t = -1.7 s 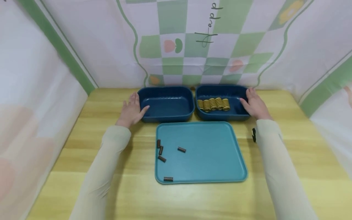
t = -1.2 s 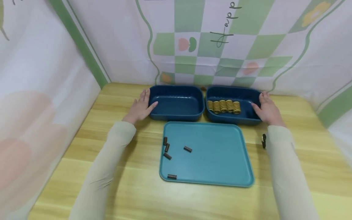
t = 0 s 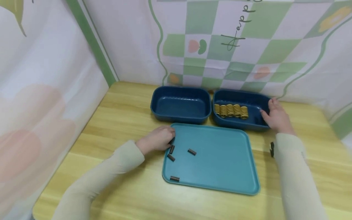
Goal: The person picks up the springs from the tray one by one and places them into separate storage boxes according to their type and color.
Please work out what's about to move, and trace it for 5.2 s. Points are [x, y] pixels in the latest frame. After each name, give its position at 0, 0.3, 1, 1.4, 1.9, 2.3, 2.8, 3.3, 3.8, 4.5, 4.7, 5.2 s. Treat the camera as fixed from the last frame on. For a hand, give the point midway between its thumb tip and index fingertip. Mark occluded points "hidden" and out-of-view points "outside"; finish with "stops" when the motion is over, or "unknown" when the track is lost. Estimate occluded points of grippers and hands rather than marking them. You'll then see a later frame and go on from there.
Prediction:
small brown spring: [172, 141] [173, 140] [174, 140] [187, 132] [188, 115] [183, 102] hidden hidden hidden [163, 106] stops
left hand: [179, 142] [178, 141] [182, 142] [195, 134] [196, 115] [191, 103] [179, 109] [178, 109] [181, 106] [187, 142] [181, 149] [177, 150]

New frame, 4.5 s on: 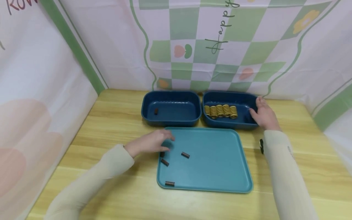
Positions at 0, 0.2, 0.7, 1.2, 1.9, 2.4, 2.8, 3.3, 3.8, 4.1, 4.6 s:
small brown spring: [162, 154] hidden hidden hidden [165, 151] [175, 143] [176, 130] [175, 121] [166, 108] [163, 108] hidden
left hand: [179, 146] [174, 152] [170, 154] [170, 154] [173, 153] [183, 145] [184, 131] [182, 122] [174, 110] [171, 110] [170, 115]

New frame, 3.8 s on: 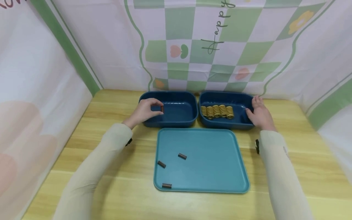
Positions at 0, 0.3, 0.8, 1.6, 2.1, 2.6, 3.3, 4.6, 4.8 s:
left hand: [170, 111] [167, 110] [166, 116] [167, 112] [179, 117] [194, 155] [193, 159] [192, 158] [193, 156]

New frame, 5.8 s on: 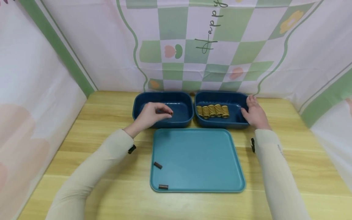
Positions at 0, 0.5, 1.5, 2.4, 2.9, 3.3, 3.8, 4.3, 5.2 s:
small brown spring: [170, 112] [152, 97] hidden hidden [147, 113] stops
left hand: [179, 115] [159, 94] [155, 109] [155, 108] [175, 135] [168, 165] [168, 164] stops

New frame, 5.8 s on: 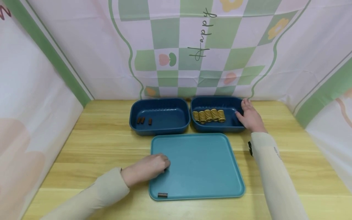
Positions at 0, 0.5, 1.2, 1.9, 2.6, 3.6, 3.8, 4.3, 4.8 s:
small brown spring: hidden [174, 163] [166, 126] [160, 117] hidden [153, 121] stops
left hand: [174, 169] [183, 162] [174, 123] [166, 118] [162, 117] [181, 170] [175, 191] [171, 198] [172, 193]

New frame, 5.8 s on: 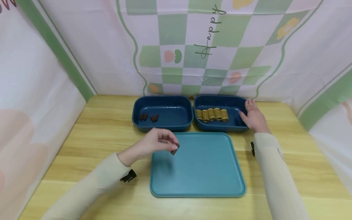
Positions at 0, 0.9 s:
small brown spring: [175, 149] [168, 127]
left hand: [184, 147] [177, 124]

